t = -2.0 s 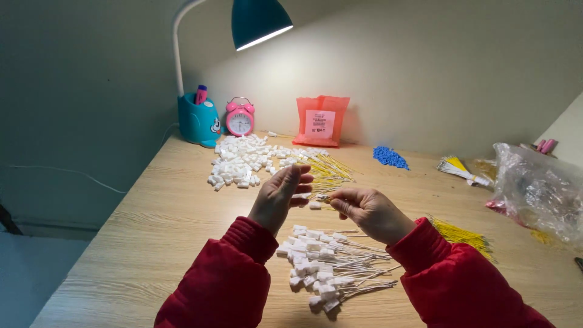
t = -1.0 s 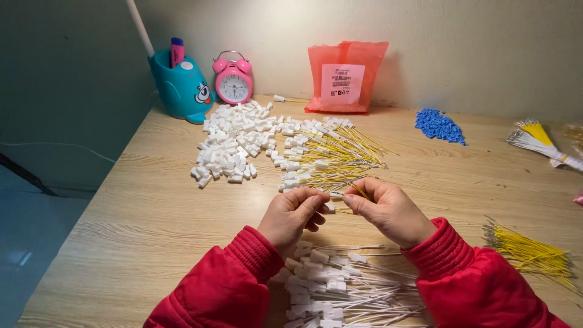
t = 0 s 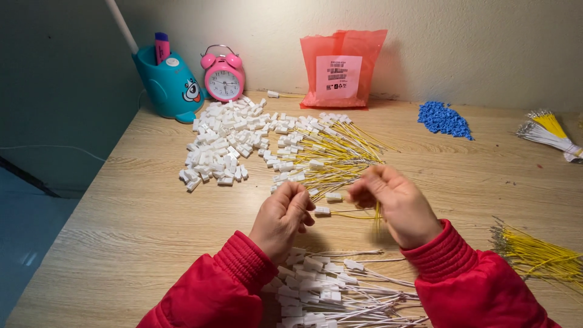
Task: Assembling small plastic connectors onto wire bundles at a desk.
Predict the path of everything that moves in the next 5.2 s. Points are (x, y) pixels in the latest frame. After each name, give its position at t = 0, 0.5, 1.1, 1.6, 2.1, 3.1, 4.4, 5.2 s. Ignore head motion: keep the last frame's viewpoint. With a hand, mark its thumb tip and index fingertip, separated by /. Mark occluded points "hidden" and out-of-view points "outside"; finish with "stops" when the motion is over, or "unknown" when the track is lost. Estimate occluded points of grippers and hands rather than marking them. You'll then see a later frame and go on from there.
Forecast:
small bunch of yellow wires: (376, 206) (391, 180) (380, 186) (361, 199) (369, 200) (362, 209) (354, 209) (379, 173)
white connector with white wire: hidden hidden hidden hidden (298, 254) (322, 211) (329, 208) hidden
left hand: (304, 193)/(311, 201) (284, 178)/(288, 184) (311, 187)/(313, 178) (329, 200)/(330, 200) (293, 253)/(293, 246) (317, 208)/(322, 201) (323, 205)/(328, 200) (354, 259)/(356, 241)
right hand: (367, 174)/(361, 178) (380, 169)/(368, 167) (369, 175)/(357, 169) (347, 199)/(342, 202) (352, 200)/(347, 204) (353, 213)/(345, 209) (346, 212)/(340, 207) (377, 179)/(367, 166)

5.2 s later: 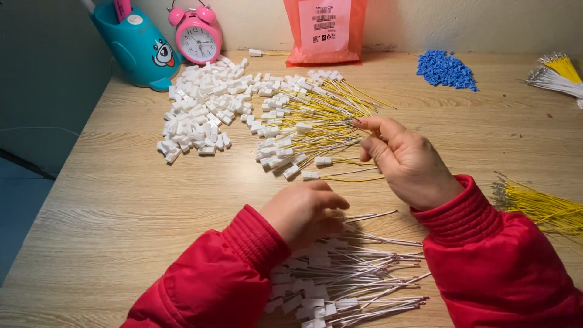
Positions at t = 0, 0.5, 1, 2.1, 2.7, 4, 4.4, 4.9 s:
small bunch of yellow wires: (368, 130) (357, 157) (346, 165) (352, 162) (355, 162) (343, 156) (341, 156) (345, 151)
white connector with white wire: hidden (349, 222) (318, 175) (318, 172) (315, 166) hidden hidden hidden
left hand: (344, 224)/(347, 205) (349, 226)/(347, 223) (322, 172)/(322, 166) (317, 164)/(319, 165) (311, 159)/(313, 160) (306, 151)/(301, 135) (311, 163)/(311, 159) (317, 207)/(307, 178)
right hand: (366, 138)/(355, 124) (348, 159)/(346, 161) (339, 168)/(331, 168) (340, 167)/(333, 166) (345, 169)/(340, 168) (339, 153)/(332, 152) (341, 158)/(332, 160) (342, 155)/(337, 157)

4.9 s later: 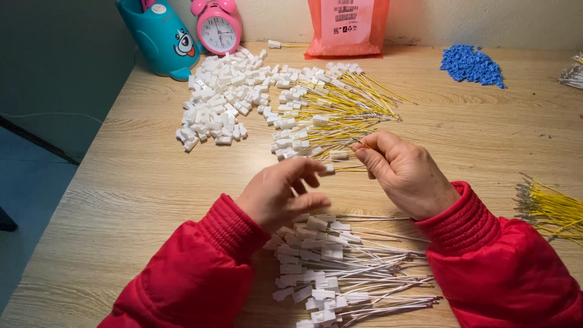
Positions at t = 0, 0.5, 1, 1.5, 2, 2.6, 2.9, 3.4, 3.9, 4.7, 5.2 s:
small bunch of yellow wires: (363, 146) (363, 159) (369, 157) (370, 160) (365, 163) (357, 165) (355, 165) (357, 164) (355, 158) (351, 157) (344, 198)
white connector with white wire: hidden (333, 223) (328, 158) (332, 164) (336, 169) (337, 171) (338, 170) (337, 165) (335, 164) (307, 167) (307, 167)
left hand: (332, 201)/(322, 171) (321, 231)/(323, 221) (324, 158)/(325, 150) (326, 163)/(328, 155) (331, 169)/(334, 161) (333, 170)/(335, 163) (334, 169)/(335, 162) (332, 164)/(334, 156) (332, 161)/(333, 153) (310, 154)/(308, 128) (307, 216)/(304, 209)
right hand: (360, 150)/(354, 152) (354, 159)/(348, 161) (361, 163)/(353, 167) (359, 165)/(357, 167) (356, 165)/(355, 171) (352, 167)/(348, 169) (350, 166)/(345, 170) (350, 164)/(344, 166) (349, 160)/(347, 161) (348, 155)/(337, 152) (348, 202)/(349, 211)

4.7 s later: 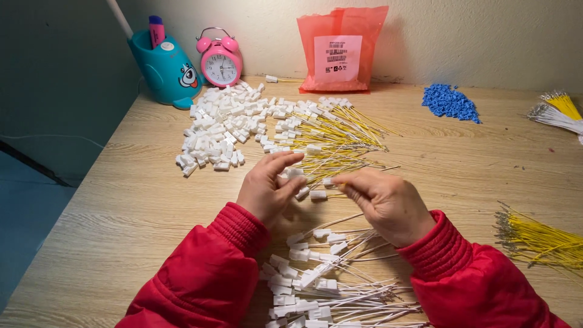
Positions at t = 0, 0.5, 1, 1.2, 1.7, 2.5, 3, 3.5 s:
small bunch of yellow wires: (343, 185) (337, 223) (341, 193) (344, 183) stops
white connector with white wire: hidden (300, 242) (300, 213) (309, 190) (320, 193) (326, 187) stops
left hand: (304, 181)/(302, 156) (301, 241)/(298, 234) (303, 219)/(311, 206) (320, 204)/(322, 185) (323, 191)/(321, 178) (324, 185)/(326, 175) (322, 188)/(324, 172) (324, 192)/(317, 173)
right hand: (339, 183)/(329, 179) (340, 227)/(341, 237) (344, 192)/(339, 192) (346, 185)/(340, 183) (347, 184)/(346, 186) (343, 185)/(347, 190) stops

